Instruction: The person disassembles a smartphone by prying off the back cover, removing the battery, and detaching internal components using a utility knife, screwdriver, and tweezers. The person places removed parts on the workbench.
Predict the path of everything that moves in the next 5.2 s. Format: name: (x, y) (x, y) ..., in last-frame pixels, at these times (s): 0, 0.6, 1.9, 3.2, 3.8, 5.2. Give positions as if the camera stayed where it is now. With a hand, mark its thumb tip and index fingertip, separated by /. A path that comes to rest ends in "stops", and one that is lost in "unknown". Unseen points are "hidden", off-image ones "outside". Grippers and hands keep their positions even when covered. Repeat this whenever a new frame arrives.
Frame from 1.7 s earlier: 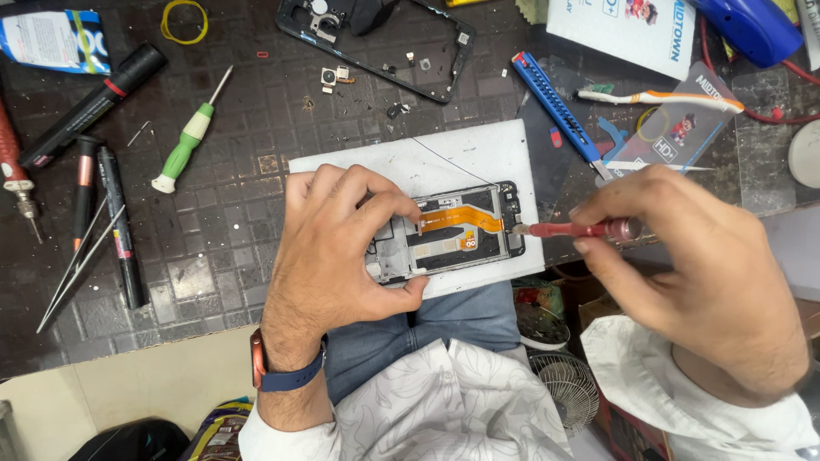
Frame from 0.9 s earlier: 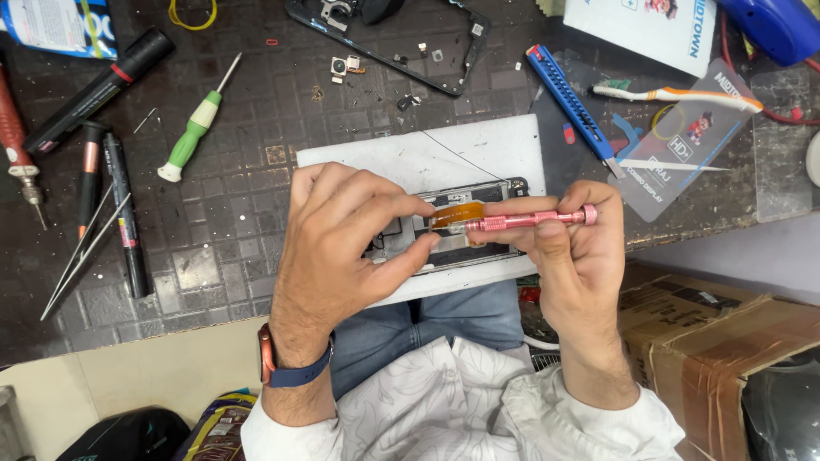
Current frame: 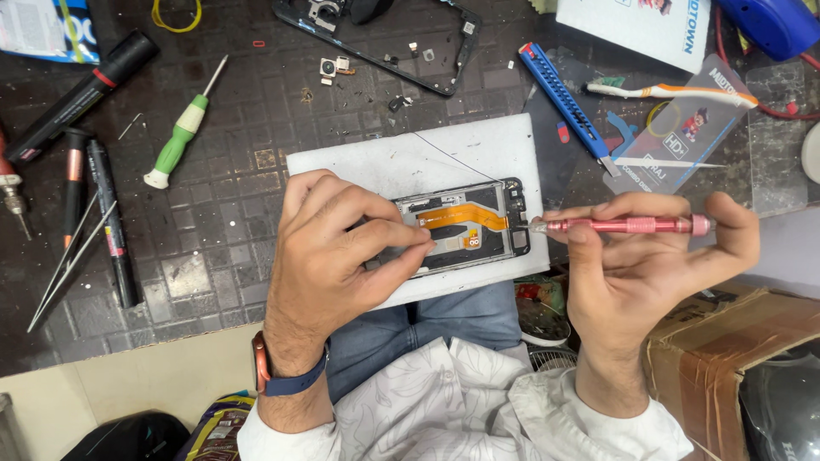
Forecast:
pink metal screwdriver: (618, 225) (594, 222) (560, 214) (572, 221) (561, 227) (572, 228)
right hand: (581, 221)/(694, 207) (552, 217)/(642, 190) (554, 216)/(601, 202) (556, 229)/(583, 221) (555, 232)/(587, 221) (567, 233)/(630, 234)

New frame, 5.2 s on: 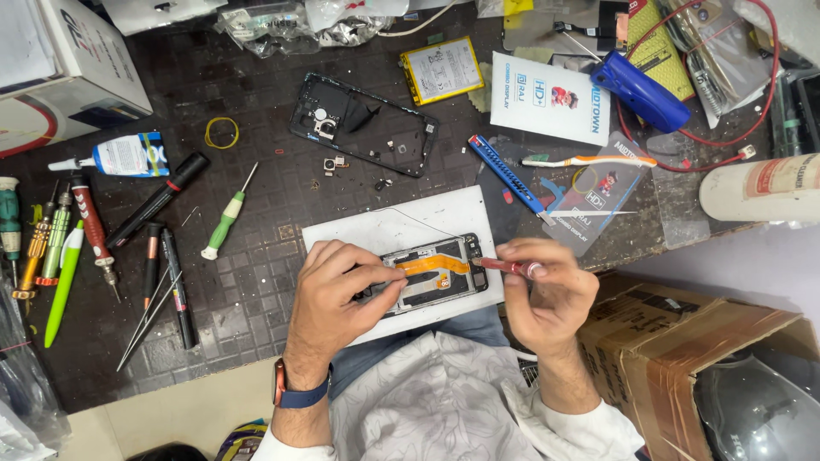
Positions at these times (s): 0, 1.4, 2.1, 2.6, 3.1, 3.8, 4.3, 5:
pink metal screwdriver: (506, 266) (535, 259) (538, 261) (547, 243) (539, 239) (561, 254) (498, 277) (500, 267)
left hand: (400, 283)/(395, 274) (446, 298)/(440, 283) (437, 284)/(433, 276) (325, 192)/(325, 199) (348, 186)/(339, 189) (344, 187)/(339, 181) (341, 191)/(337, 188) (342, 193)/(338, 191)
right hand: (506, 270)/(543, 268) (540, 259)/(585, 238) (549, 259)/(586, 240) (559, 239)/(595, 225) (550, 234)/(584, 226) (561, 245)/(586, 225) (471, 287)/(490, 262) (475, 279)/(496, 273)

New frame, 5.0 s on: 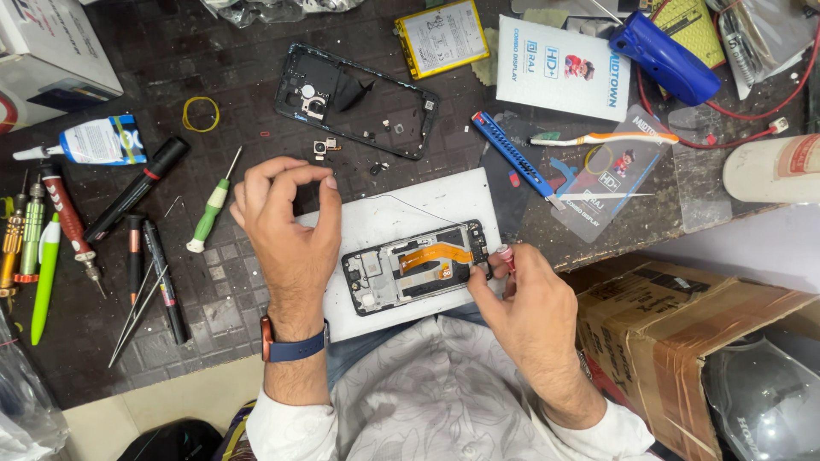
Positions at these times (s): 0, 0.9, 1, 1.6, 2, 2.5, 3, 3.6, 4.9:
pink metal screwdriver: (505, 259) (488, 241) (484, 242) (481, 228) (503, 243) (492, 167) (491, 197) (506, 277) (500, 284)
orange flex cable: (436, 251) (436, 251) (436, 251) (436, 251) (436, 251) (436, 251) (436, 251) (436, 251) (448, 263)
black speaker module: (478, 248) (475, 241) (473, 241) (478, 244) (482, 247) (439, 181) (384, 115) stops
left hand: (333, 183)/(328, 180) (334, 186)/(329, 183) (336, 186)/(331, 184) (337, 187)/(332, 185) (336, 187)/(331, 185) (334, 185)/(329, 181) (331, 183)/(326, 180) (388, 223)/(360, 216) (462, 269)/(459, 252)
right hand: (478, 271)/(501, 265) (466, 250)/(484, 239) (466, 251)/(484, 243) (470, 242)/(487, 236) (483, 246)/(499, 228) (465, 172)/(477, 168) (466, 198)/(480, 183) (469, 288)/(493, 246) (469, 282)/(487, 252)

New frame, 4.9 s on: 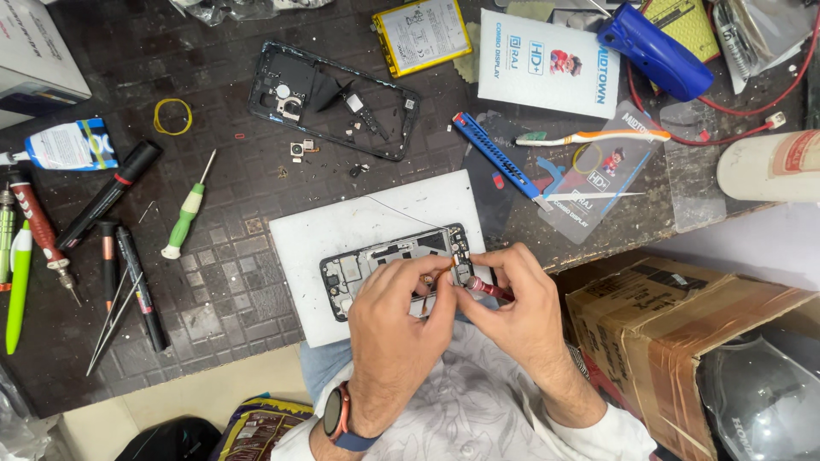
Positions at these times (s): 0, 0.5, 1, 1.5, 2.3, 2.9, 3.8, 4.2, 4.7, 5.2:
pink metal screwdriver: (489, 289) (487, 288) (492, 289) (497, 286) (477, 171) stops
orange flex cable: (433, 271) (433, 270) (439, 272) (377, 249) (363, 257) (423, 244) (425, 252) (444, 250) (461, 256) (387, 239)
small black circuit board: (459, 248) (458, 250) (478, 264) (419, 238) (416, 283) (430, 262) (435, 273) (433, 263) (435, 260) (401, 269)
thin antenna wire: (402, 213) (402, 213) (404, 220) (389, 209) (401, 203) (506, 218) (530, 241) (504, 267) (524, 246) (419, 135)
left hand: (446, 278)/(443, 262) (446, 272)/(440, 257) (438, 276)/(430, 262) (377, 247)/(370, 240) (388, 257)/(387, 243) (431, 269)/(422, 247) (426, 274)/(424, 258) (418, 273)/(419, 251) (419, 270)/(419, 248) (377, 270)/(377, 248)
right hand: (457, 288)/(475, 257) (456, 291)/(475, 261) (458, 291)/(487, 264) (472, 295)/(485, 261) (464, 204)/(465, 181) (452, 260)/(454, 248) (464, 253)/(467, 248) (469, 251)/(474, 244) (464, 268)/(465, 260) (449, 174)/(455, 164)

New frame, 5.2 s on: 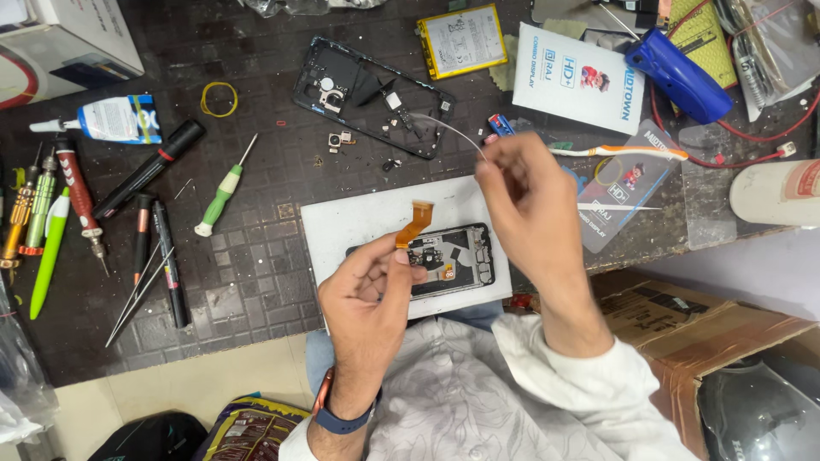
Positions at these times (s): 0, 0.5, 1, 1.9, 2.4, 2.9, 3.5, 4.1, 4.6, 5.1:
orange flex cable: (414, 227) (442, 212) (519, 232) (457, 123) (412, 163) stops
small black circuit board: (424, 257) (431, 254) (462, 261) (426, 252) (428, 255) (449, 281) (459, 307) (425, 292) (420, 259) (419, 256)
thin antenna wire: (455, 129) (386, 107) stops
flat silver tweezers: (611, 207) (611, 207) (611, 207) (611, 207) (611, 207) (611, 207) (611, 207) (611, 207) (611, 207) (711, 211)
clear printed plastic card: (625, 183) (625, 183) (625, 183) (625, 183) (625, 183) (625, 183) (625, 183) (625, 183) (625, 183) (672, 197)
left hand: (403, 256)/(404, 235) (415, 250)/(410, 219) (461, 269)/(455, 243) (422, 263)/(415, 237) (423, 267)/(418, 239) (439, 287)/(439, 253) (455, 314)/(452, 282) (413, 292)/(414, 281) (404, 256)/(411, 248) (409, 249)/(419, 240)
right hand: (481, 168)/(487, 159) (461, 234)/(449, 215) (473, 253)/(469, 244) (456, 145)/(469, 130) (449, 265)/(451, 240) (467, 277)/(460, 277) (480, 294)/(480, 301) (500, 261)/(501, 252) (644, 226)/(662, 207) (730, 219)/(738, 221)

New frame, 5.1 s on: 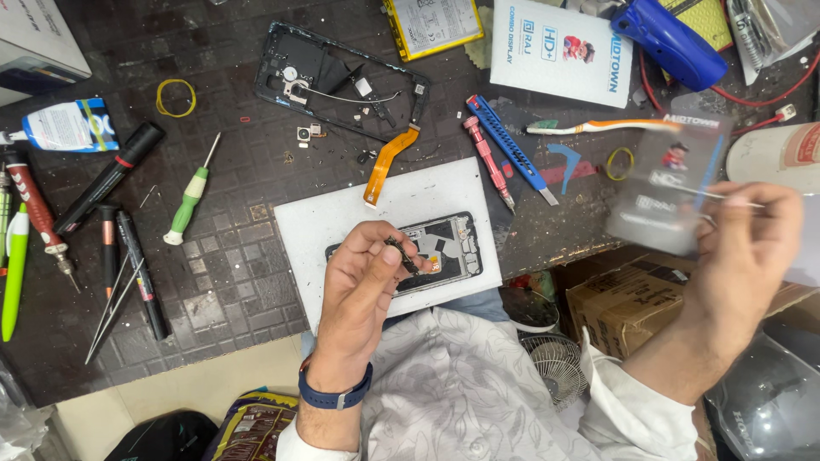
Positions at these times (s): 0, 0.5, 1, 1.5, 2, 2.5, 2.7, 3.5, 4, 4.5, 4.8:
small black circuit board: (402, 256) (421, 255) (435, 256) (439, 258) (442, 259) (440, 263) (437, 264) (428, 263) stops
flat silver tweezers: (711, 196) (747, 179) (628, 230) (549, 276) (538, 261) (514, 320) (499, 332) (505, 319) (529, 290) (519, 287) (516, 257)
clear printed plastic card: (670, 179) (755, 150) (673, 133) stops
left hand: (392, 250)/(402, 239) (411, 250)/(423, 239) (423, 251)/(439, 228) (428, 253)/(445, 229) (434, 256)/(449, 231) (431, 257)/(443, 237) (428, 258)/(441, 238) (414, 258)/(437, 241) (412, 252)/(438, 229) (418, 254)/(442, 231) (423, 254)/(445, 234)
right hand: (733, 196)/(742, 198) (754, 197)/(744, 180) (566, 238)/(567, 234) (476, 261)/(484, 251) (469, 257)/(474, 247) (449, 260)/(457, 256) (447, 266)/(455, 264) (453, 263)/(471, 263) (467, 272)/(477, 260) (459, 267)/(469, 255) (461, 259)/(462, 247)

